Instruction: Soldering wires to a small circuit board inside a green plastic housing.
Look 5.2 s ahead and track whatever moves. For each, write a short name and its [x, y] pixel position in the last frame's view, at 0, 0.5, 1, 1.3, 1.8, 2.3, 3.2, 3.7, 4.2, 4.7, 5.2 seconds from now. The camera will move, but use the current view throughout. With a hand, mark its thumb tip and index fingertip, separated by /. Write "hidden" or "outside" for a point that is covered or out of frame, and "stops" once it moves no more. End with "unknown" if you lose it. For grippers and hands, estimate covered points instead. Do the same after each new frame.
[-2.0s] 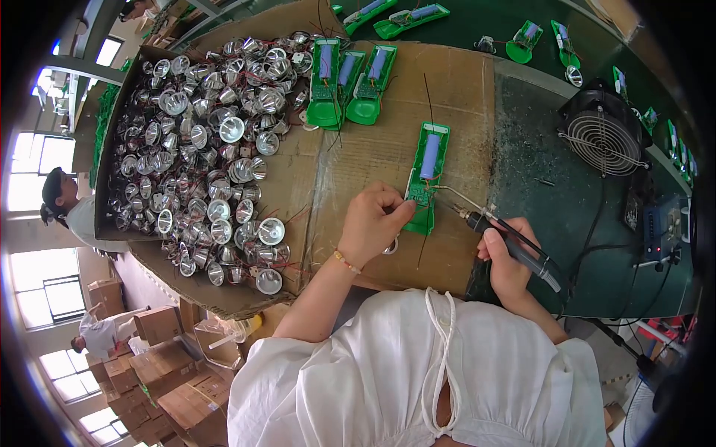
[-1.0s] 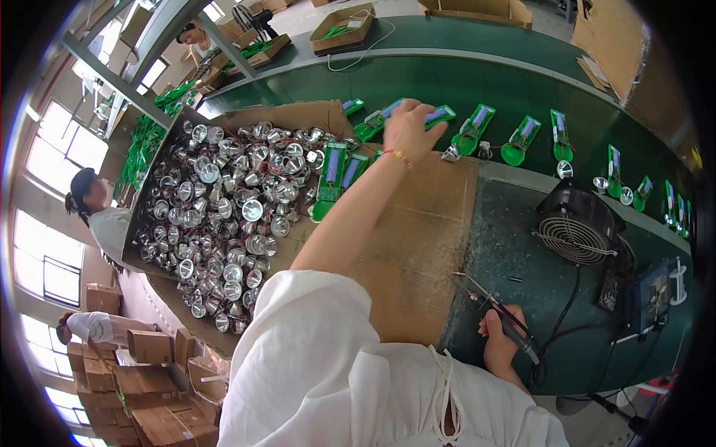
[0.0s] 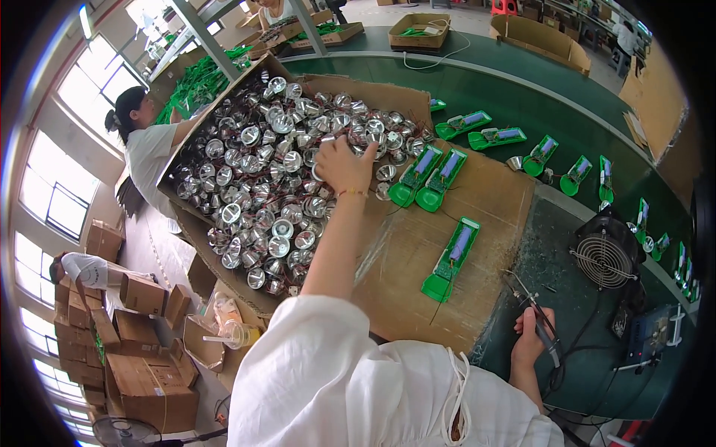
soldering iron: [539, 324] [555, 316] [534, 330] [508, 335] [533, 321] [525, 302] [508, 334] [503, 331] [501, 330] [502, 328] [499, 321]
left hand: [369, 145]/[344, 138] [389, 176]/[387, 178] [441, 266]/[436, 268] [437, 274]/[432, 276] [456, 274]/[450, 277] [456, 271]/[449, 275] [438, 286]/[431, 290] [432, 279]/[427, 279] stops
right hand: [530, 307]/[532, 308] [546, 300]/[542, 304] [519, 314]/[521, 310] [497, 323]/[505, 319] [520, 308]/[521, 309] [516, 298]/[518, 304] [491, 322]/[500, 320] [486, 320]/[493, 317] [485, 316]/[492, 314] [490, 317]/[494, 315] [484, 309]/[489, 307]

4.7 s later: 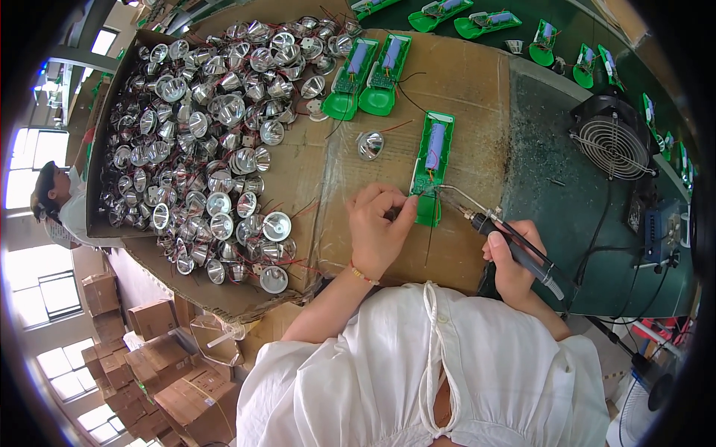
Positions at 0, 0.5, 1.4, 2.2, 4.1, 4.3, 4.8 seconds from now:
soldering iron: [511, 244] [506, 235] [553, 240] [540, 236] [548, 253] [530, 251] [523, 242]
green housing with battery: [431, 168] [431, 168] [437, 161] [569, 40] stops
green housing with battery: [487, 23] [487, 23] [487, 23] [526, 24] [456, 172] stops
silver reflector with wires: [392, 212] [391, 208] [415, 241] [550, 49] stops
silver reflector with wires: [370, 145] [370, 145] [370, 145] hidden hidden hidden [415, 208]
left hand: [413, 198]/[406, 205] [412, 194]/[406, 201] [406, 202]/[399, 204] [513, 43]/[512, 15] [422, 193]/[416, 198] [433, 196]/[426, 202] [434, 193]/[427, 201]
right hand: [494, 233]/[498, 228] [484, 223]/[489, 219] [536, 223]/[542, 223] [521, 216]/[526, 219] [525, 235]/[533, 230] [506, 238]/[515, 233] [501, 229]/[506, 228]

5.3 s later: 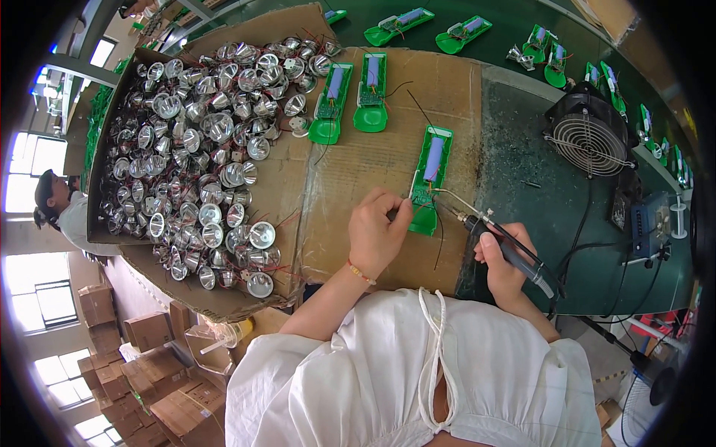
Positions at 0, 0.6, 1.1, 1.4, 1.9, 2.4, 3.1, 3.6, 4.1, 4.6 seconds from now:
soldering iron: [509, 248] [509, 252] [499, 247] [507, 248] [506, 254] [484, 270] [534, 253] [533, 244] [534, 248] [542, 235]
green housing with battery: [430, 179] [430, 179] [430, 179] [430, 179] [430, 179] [430, 179] [430, 179] [527, 62] [548, 51] [548, 51]
green housing with battery: [463, 34] [463, 34] [463, 34] [463, 34] [463, 34] [463, 34] [463, 34] [463, 34] [504, 40] [467, 71]
silver reflector with wires: [392, 215] [392, 217] [392, 215] [391, 214] [389, 220] [393, 217] [387, 233] [504, 99] [528, 66] [528, 66]
left hand: [407, 200]/[402, 208] [412, 206]/[407, 211] [409, 204]/[405, 210] [409, 202]/[404, 210] [414, 210]/[407, 214] [416, 208]/[410, 211] [390, 196]/[389, 199] [497, 70]/[490, 75] [478, 49]/[469, 50] [430, 86]/[426, 94]
right hand: [484, 233]/[489, 232] [483, 238]/[488, 237] [476, 233]/[482, 231] [483, 234]/[489, 232] [482, 241]/[488, 240] [465, 252]/[477, 247] [516, 232]/[521, 230] [512, 229]/[522, 227] [511, 237]/[523, 232] [526, 218]/[531, 218]

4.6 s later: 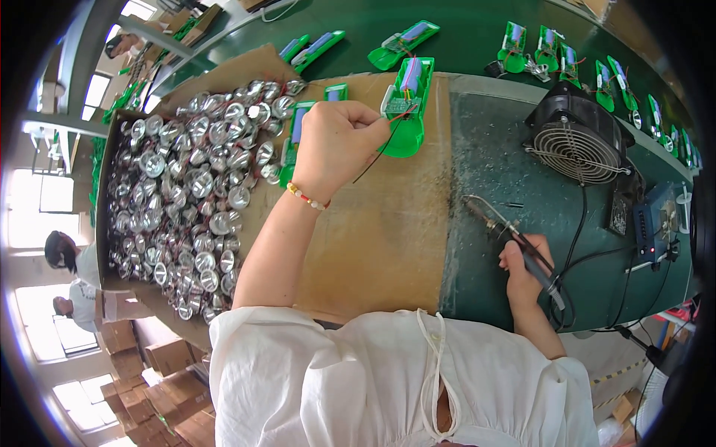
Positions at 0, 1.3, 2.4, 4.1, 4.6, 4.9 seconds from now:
soldering iron: [528, 257] [541, 246] [552, 235] [547, 242] [524, 262] [517, 265]
green housing with battery: [407, 106] [336, 90] [145, 138] hidden hidden hidden
green housing with battery: [403, 45] [403, 45] [403, 45] [403, 45] [403, 45] [451, 48]
left hand: [381, 123]/[380, 130] [286, 111]/[283, 134] [111, 178]/[118, 178] [94, 188]/[89, 182] [431, 64]/[424, 40] [444, 77]/[438, 58]
right hand: [509, 241]/[515, 240] [522, 227]/[523, 227] [538, 215]/[536, 219] [532, 226]/[531, 227] [501, 247]/[508, 243] [494, 253]/[503, 249]

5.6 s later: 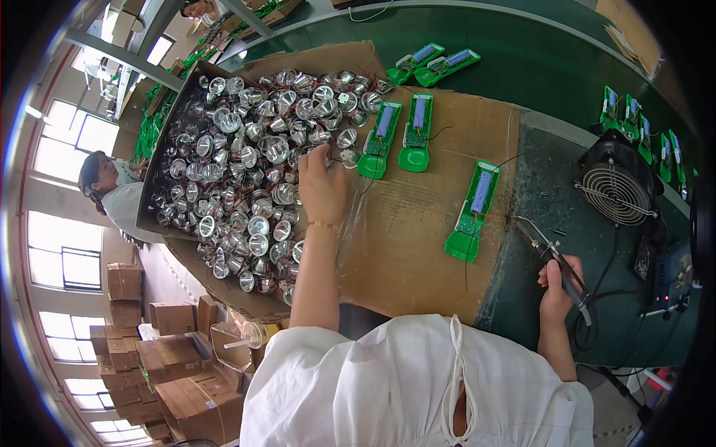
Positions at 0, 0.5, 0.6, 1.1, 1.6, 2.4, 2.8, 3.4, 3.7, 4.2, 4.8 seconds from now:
soldering iron: [547, 293] [544, 297] [529, 302] [530, 294] [534, 293] [537, 300] [530, 286] [536, 288] [538, 289] stops
silver reflector with wires: [328, 159] [410, 257] [424, 262] hidden hidden [515, 97] stops
left hand: [340, 162]/[323, 146] [419, 227]/[418, 224] [437, 242]/[436, 238] [452, 241]/[447, 240] [452, 238]/[447, 240] [441, 238]/[432, 227] [455, 234]/[448, 237] stops

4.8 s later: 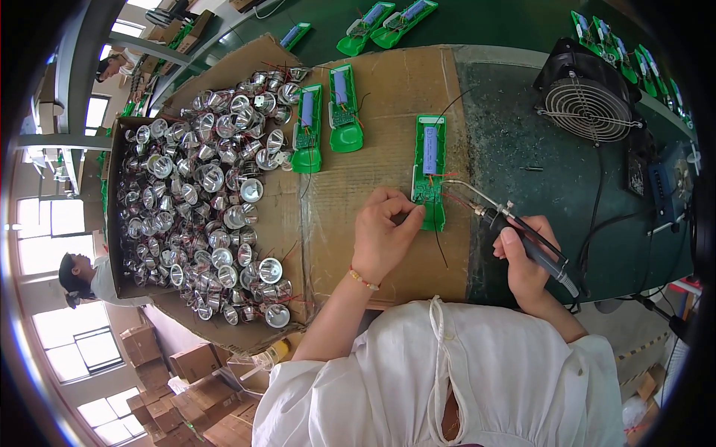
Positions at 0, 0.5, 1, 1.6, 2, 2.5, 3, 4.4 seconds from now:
soldering iron: [530, 245] [541, 242] [564, 239] [552, 235] [561, 226] [566, 221] [567, 220] [560, 229]
green housing with battery: [404, 23] [404, 23] [404, 23] [422, 19] [424, 139] [429, 186] stops
silver reflector with wires: hidden hidden hidden hidden hidden [199, 177] [214, 184] [314, 189]
left hand: [418, 208]/[414, 208] [418, 209]/[413, 212] [399, 208]/[398, 202] [408, 45]/[401, 47] [436, 188]/[423, 193] [232, 151]/[215, 147] [254, 173]/[228, 170] [371, 225]/[369, 217]
right hand: [506, 228]/[510, 225] [520, 225]/[522, 221] [546, 222]/[550, 217] [530, 220]/[535, 219] [545, 209]/[545, 207] [548, 199]/[547, 200] [545, 196]/[546, 197] [541, 213]/[542, 212]

